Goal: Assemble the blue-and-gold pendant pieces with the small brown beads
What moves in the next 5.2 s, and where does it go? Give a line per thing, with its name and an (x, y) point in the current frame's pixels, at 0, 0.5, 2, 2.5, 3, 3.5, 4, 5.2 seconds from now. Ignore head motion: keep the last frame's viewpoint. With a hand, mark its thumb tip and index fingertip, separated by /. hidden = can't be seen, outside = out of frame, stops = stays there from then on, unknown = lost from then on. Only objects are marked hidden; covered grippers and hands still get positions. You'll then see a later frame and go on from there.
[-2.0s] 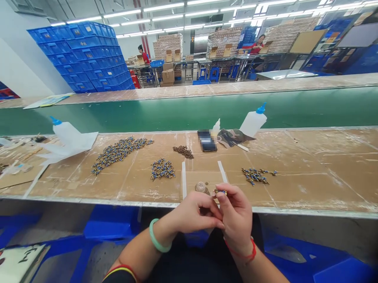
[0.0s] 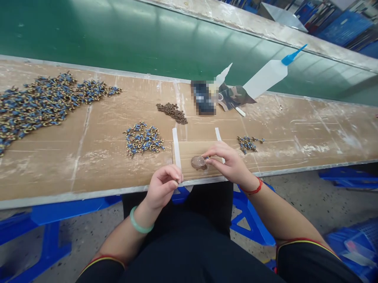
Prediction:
blue-and-gold pendant piece: (207, 160) (208, 161) (220, 173) (228, 187) (233, 204) (237, 213) (234, 212) (249, 198)
small brown bead: (180, 182) (181, 179) (204, 180) (219, 190) (221, 204) hidden hidden hidden
left hand: (178, 184)/(176, 183) (179, 182)/(176, 181) (208, 183)/(200, 180) (226, 197)/(218, 191) (229, 214)/(219, 204) (228, 218)/(219, 211) (224, 216)/(218, 211) (227, 227)/(229, 182)
right hand: (204, 159)/(202, 160) (205, 159)/(203, 161) (226, 174)/(217, 173) (234, 188)/(225, 182) (242, 208)/(227, 200) (249, 221)/(238, 212) (245, 222)/(232, 211) (253, 204)/(256, 197)

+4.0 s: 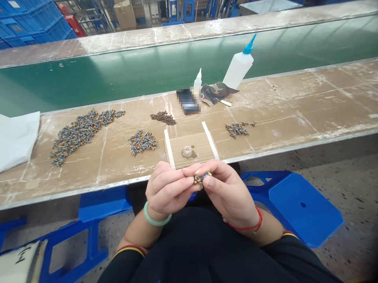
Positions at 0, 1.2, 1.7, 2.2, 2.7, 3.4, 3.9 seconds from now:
blue-and-gold pendant piece: (202, 178) (214, 166) (213, 169) (213, 170) (214, 155) (211, 164) (206, 163)
left hand: (198, 184)/(193, 182) (209, 198)/(193, 155) (217, 209)/(203, 168) (218, 208)/(203, 169) (227, 207)/(198, 150) (214, 201)/(199, 159) (209, 198)/(194, 161)
right hand: (202, 179)/(198, 176) (213, 168)/(212, 161) (210, 173)/(211, 166) (211, 177)/(210, 169) (208, 161)/(207, 158) (208, 169)/(207, 163) (203, 165)/(200, 161)

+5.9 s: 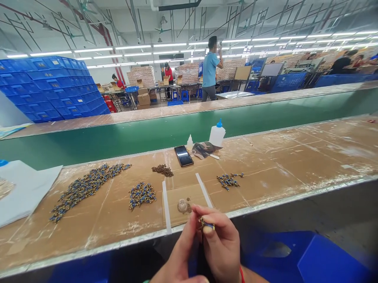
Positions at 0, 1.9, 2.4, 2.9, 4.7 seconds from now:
blue-and-gold pendant piece: (206, 225) (236, 189) hidden hidden hidden
left hand: (203, 281)/(198, 215) (136, 210)/(138, 205) (148, 203)/(151, 206) (151, 201)/(149, 204) unknown
right hand: (206, 228)/(203, 222) (238, 193)/(238, 190) (234, 191)/(232, 192) (229, 190)/(224, 190) unknown

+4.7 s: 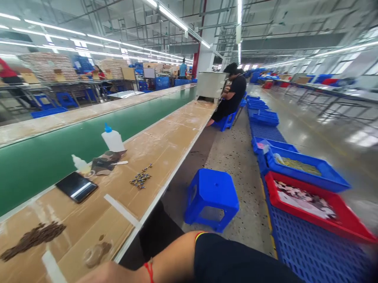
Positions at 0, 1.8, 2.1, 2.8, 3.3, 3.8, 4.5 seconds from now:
blue-and-gold pendant piece: hidden (74, 249) (92, 228) (121, 210) (139, 200) stops

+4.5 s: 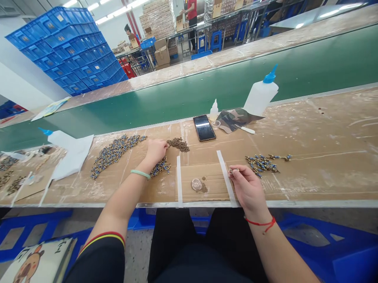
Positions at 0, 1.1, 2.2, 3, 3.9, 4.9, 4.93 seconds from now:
blue-and-gold pendant piece: (233, 171) (236, 170) (234, 175) (224, 173) (216, 187) (212, 187) (211, 187)
small brown bead: (168, 146) (184, 168) hidden hidden (182, 193) (185, 189) (186, 190)
left hand: (166, 147)/(168, 151) (186, 173)/(185, 176) (233, 213)/(236, 212) (183, 189)/(193, 192) (178, 186)/(182, 186) (182, 190)/(187, 190) (183, 191)/(187, 191)
right hand: (233, 170)/(232, 168) (234, 168)/(232, 168) (238, 174)/(236, 172) (223, 174)/(224, 170) (213, 187)/(214, 188) (210, 188)/(212, 188) (209, 188)/(211, 187)

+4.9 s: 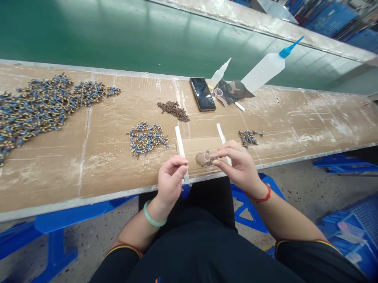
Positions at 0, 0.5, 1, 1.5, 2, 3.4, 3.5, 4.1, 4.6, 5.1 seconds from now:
blue-and-gold pendant piece: (214, 160) (225, 172) (224, 186) (224, 190) (221, 179) (229, 171) (237, 170) hidden hidden hidden
small brown bead: (188, 165) (217, 178) (213, 187) hidden hidden hidden hidden hidden hidden hidden
left hand: (188, 168)/(187, 166) (217, 182)/(217, 175) (215, 191)/(216, 187) (213, 193)/(210, 191) (206, 180)/(210, 172) (213, 195)/(216, 166) (215, 196)/(210, 160) (135, 157)/(132, 144) (121, 158)/(121, 158) (130, 153)/(127, 155)
right hand: (213, 161)/(211, 160) (230, 171)/(213, 170) (233, 189)/(214, 183) (230, 195)/(225, 190) (226, 183)/(223, 176) (233, 176)/(233, 169) (231, 174)/(235, 166) unknown

